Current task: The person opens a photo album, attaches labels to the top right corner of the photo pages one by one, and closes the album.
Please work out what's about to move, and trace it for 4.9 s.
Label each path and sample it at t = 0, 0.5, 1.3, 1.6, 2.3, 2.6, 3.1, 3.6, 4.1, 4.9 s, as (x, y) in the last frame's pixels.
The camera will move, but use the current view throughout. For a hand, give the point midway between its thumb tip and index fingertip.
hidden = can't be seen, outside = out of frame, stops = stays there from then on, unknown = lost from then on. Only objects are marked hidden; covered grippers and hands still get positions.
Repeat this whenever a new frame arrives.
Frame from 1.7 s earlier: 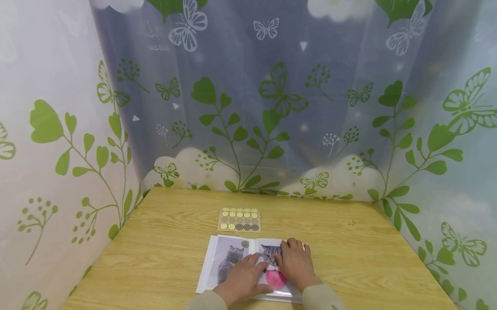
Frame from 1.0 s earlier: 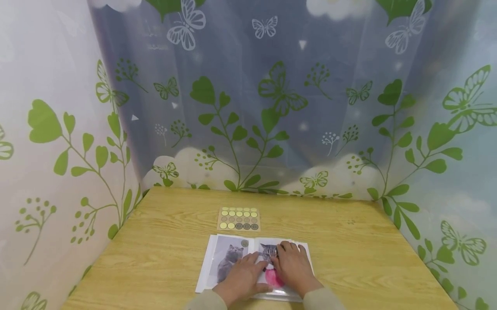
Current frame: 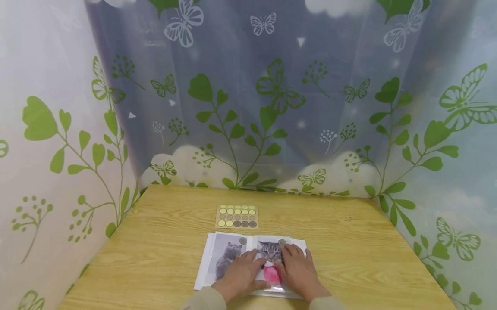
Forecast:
right hand: (277, 248) (277, 247) (274, 244) (272, 244) (276, 245) (277, 246) (279, 248) (284, 251) (291, 250) (292, 251)

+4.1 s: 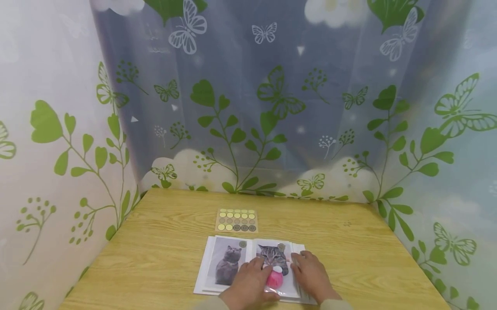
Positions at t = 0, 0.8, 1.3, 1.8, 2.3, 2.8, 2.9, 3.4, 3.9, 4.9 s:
left hand: (274, 275) (272, 277) (268, 278) (266, 277) (264, 277) (271, 277) (272, 275) (266, 272) (262, 266) (249, 250)

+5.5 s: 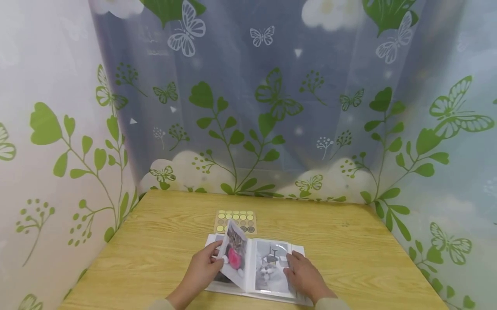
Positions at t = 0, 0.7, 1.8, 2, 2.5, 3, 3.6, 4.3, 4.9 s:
left hand: (225, 247) (214, 255) (210, 266) (210, 267) (210, 268) (210, 268) (206, 270) (210, 246) (211, 225)

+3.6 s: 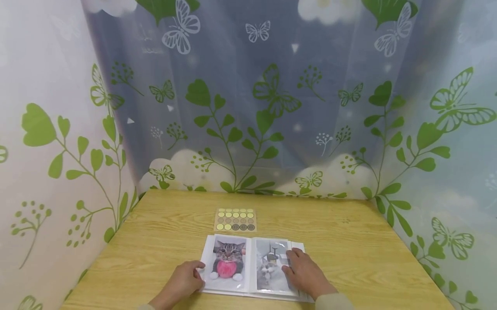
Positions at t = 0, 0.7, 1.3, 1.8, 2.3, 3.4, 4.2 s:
left hand: (206, 269) (210, 245) (211, 224) (215, 216) (216, 215) (221, 223) (224, 220)

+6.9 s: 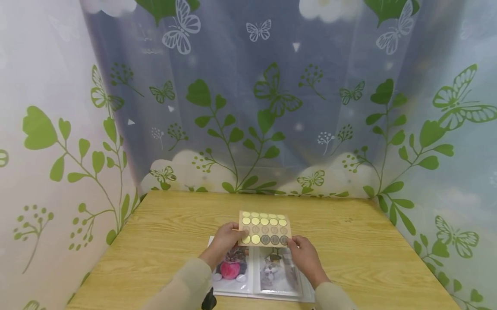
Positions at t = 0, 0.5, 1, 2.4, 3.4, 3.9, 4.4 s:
sheet of round gold stickers: (265, 229) (265, 231) (263, 224) (256, 227) (254, 229) stops
left hand: (247, 228) (253, 237) (249, 224) (255, 232) (260, 236) stops
right hand: (287, 237) (288, 235) (284, 235) (266, 233) (261, 237) stops

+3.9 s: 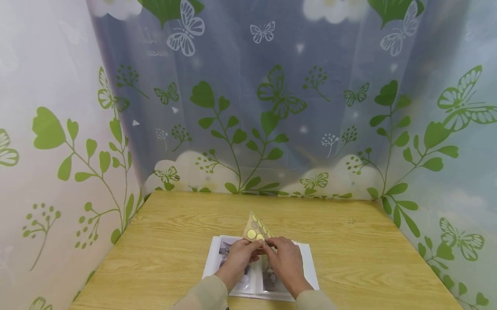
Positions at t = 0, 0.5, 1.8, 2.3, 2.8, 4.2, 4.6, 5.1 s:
sheet of round gold stickers: (256, 231) (257, 231) (259, 231) (260, 231) (239, 230) (187, 231) (184, 233) (181, 231)
left hand: (263, 237) (264, 238) (264, 238) (256, 234) (237, 229) (182, 229) (171, 232) (202, 224)
right hand: (263, 238) (265, 238) (267, 240) (275, 235) (277, 239) (278, 246) stops

